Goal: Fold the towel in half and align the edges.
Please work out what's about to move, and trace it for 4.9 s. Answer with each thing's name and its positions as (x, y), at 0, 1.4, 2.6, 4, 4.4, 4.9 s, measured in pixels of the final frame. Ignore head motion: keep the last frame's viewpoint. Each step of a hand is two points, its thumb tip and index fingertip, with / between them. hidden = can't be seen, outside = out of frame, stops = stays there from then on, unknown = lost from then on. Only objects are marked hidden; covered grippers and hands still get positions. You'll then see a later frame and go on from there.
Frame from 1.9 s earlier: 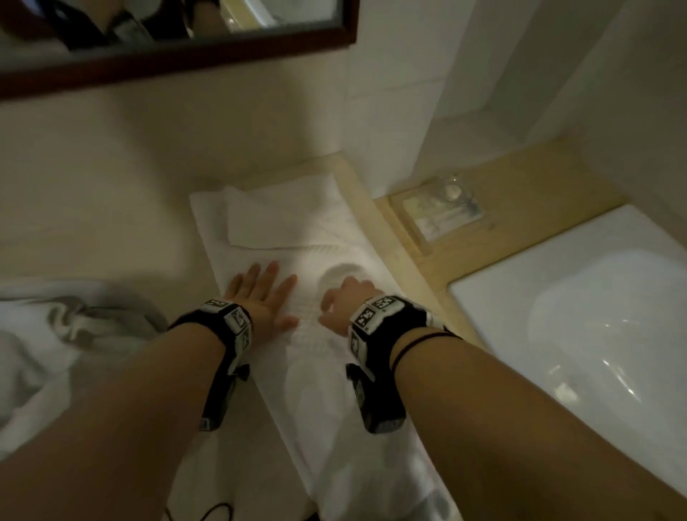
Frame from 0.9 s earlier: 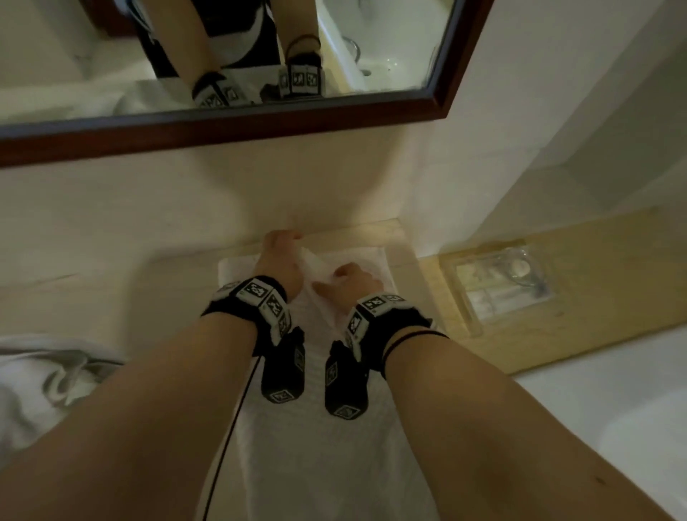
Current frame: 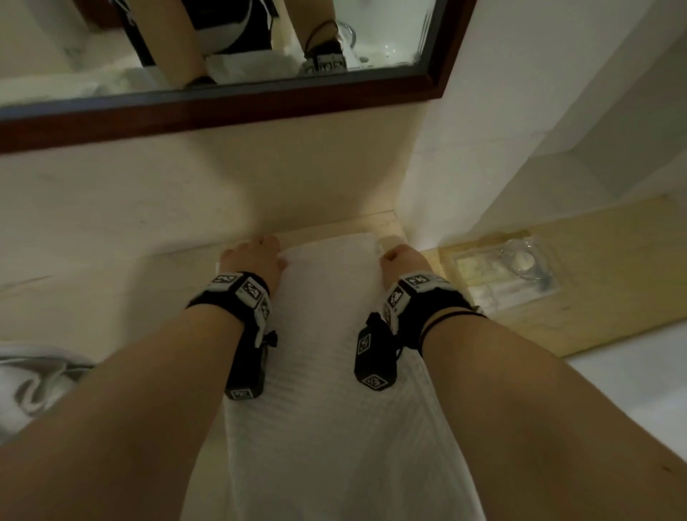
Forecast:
white textured towel: (327, 397) (356, 461) (298, 421) (333, 479) (337, 490) outside
left hand: (286, 253)/(274, 243) (337, 343)/(322, 303) (199, 309)/(211, 307) (313, 396)/(288, 346) (322, 400)/(288, 345) outside/(212, 470)
right hand: (385, 259)/(384, 259) (404, 365)/(413, 361) (356, 299)/(371, 292) (391, 442)/(411, 432) (413, 459)/(429, 481) (415, 506)/(441, 459)

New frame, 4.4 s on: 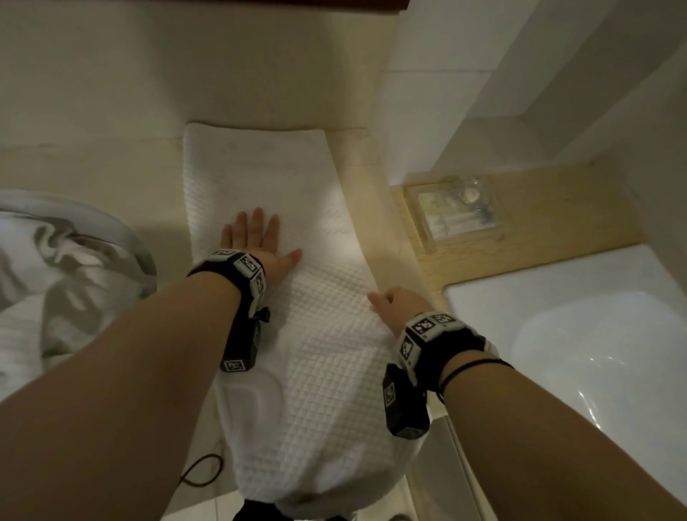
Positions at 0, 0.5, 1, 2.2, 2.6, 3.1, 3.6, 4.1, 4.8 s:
white textured towel: (309, 317) (306, 334) (303, 340) (295, 321) (284, 290) (298, 323) (291, 335) (303, 345) (316, 355)
left hand: (300, 253)/(274, 216) (246, 331)/(214, 285) (217, 370)/(190, 335) (194, 284)/(189, 287) (206, 239)/(178, 206) (235, 373)/(221, 362) (245, 484)/(215, 419) (253, 494)/(220, 457) (297, 453)/(281, 405)
right hand: (367, 291)/(379, 312) (366, 314)/(388, 297) (380, 357)/(388, 320) (357, 268)/(362, 264) (334, 249)/(349, 216) (375, 367)/(380, 347) (349, 412)/(359, 392) (378, 414)/(392, 379) (426, 395)/(421, 387)

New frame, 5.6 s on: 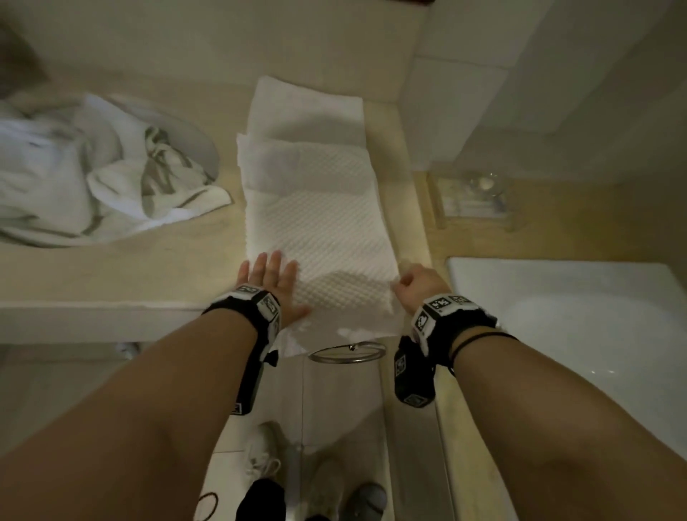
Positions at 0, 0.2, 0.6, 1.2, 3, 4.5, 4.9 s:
white textured towel: (317, 220) (318, 217) (315, 218) (316, 202) (322, 175) (314, 168) (314, 157)
left hand: (313, 305)/(291, 260) (317, 263)/(298, 225) (323, 281)/(303, 222) (309, 258)/(301, 201) (282, 117)/(268, 122) (263, 96)/(260, 110) (264, 38)/(256, 55)
right hand: (393, 282)/(401, 279) (341, 253)/(356, 214) (316, 258)/(333, 223) (305, 234)/(330, 207) (371, 104)/(381, 125) (363, 124)/(368, 123) (370, 73)/(377, 86)

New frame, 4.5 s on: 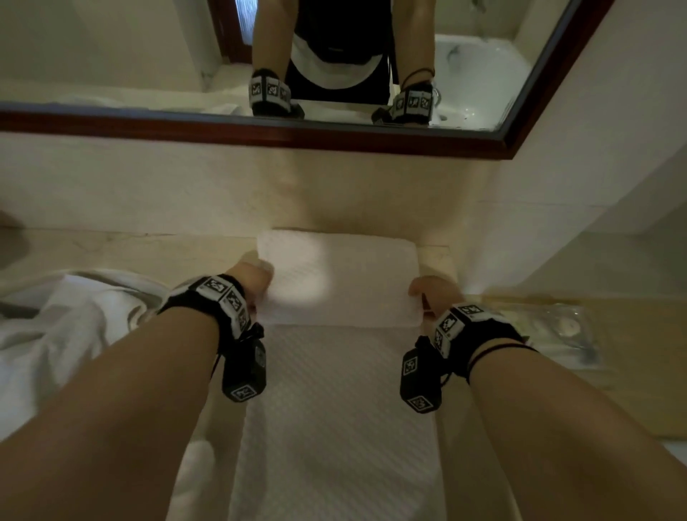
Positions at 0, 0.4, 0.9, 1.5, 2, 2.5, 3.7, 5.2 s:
white textured towel: (338, 360) (338, 347) (338, 372) (341, 392) (333, 414) (335, 436) (330, 447) (331, 438)
left hand: (273, 264)/(270, 273) (273, 204)/(265, 213) (289, 257)/(270, 267) (283, 319)/(257, 285) outside/(291, 450) outside outside outside/(288, 481)
right hand: (405, 291)/(411, 295) (414, 232)/(422, 236) (379, 292)/(392, 274) (383, 354)/(394, 311) outside/(369, 469) outside outside outside

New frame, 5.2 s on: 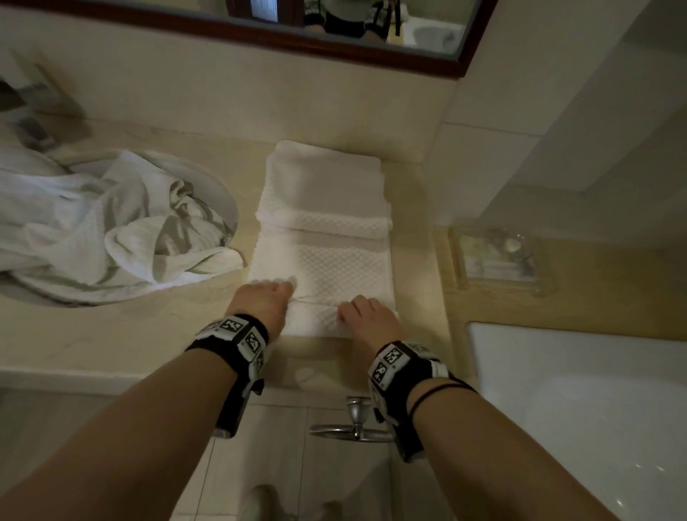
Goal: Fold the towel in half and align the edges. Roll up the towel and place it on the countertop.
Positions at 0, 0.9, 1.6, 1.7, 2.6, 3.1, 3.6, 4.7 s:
white textured towel: (324, 245) (319, 230) (320, 224) (320, 224) (318, 231) (318, 223) (330, 226) (316, 192)
left hand: (284, 299)/(293, 276) (300, 301)/(310, 286) (304, 293)/(318, 264) (300, 293)/(317, 258) (289, 289)/(315, 251) (281, 257)/(301, 228) (295, 228)/(308, 198) (282, 201)/(294, 178)
right hand: (345, 341)/(340, 312) (340, 319)/(346, 300) (330, 284)/(333, 277) (331, 279)/(330, 273) (325, 283)/(330, 270) (331, 261)/(333, 235) (351, 231)/(357, 219) (341, 205)/(348, 202)

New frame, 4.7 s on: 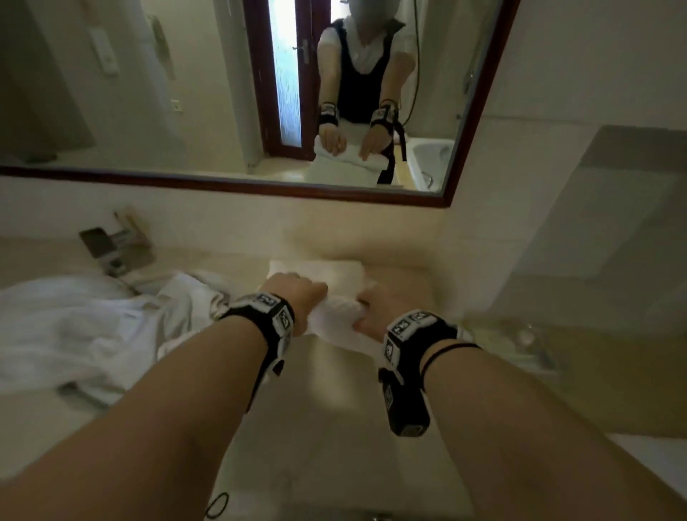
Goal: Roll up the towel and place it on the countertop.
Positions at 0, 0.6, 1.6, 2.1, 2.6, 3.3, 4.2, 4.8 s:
white textured towel: (333, 308) (318, 380) (319, 359) (340, 366) (337, 357) (338, 358) (345, 373) (347, 365)
left hand: (305, 317)/(316, 297) (300, 469)/(305, 420) (300, 431)/(307, 379) (326, 422)/(332, 388) (304, 455)/(318, 389) (319, 405)/(324, 367) (299, 438)/(314, 381) (320, 379)/(332, 335)
right hand: (353, 320)/(359, 315) (351, 463)/(337, 432) (333, 431)/(334, 398) (348, 421)/(350, 393) (350, 391)/(352, 385) (355, 402)/(350, 379) (349, 420)/(349, 383) (370, 391)/(356, 337)

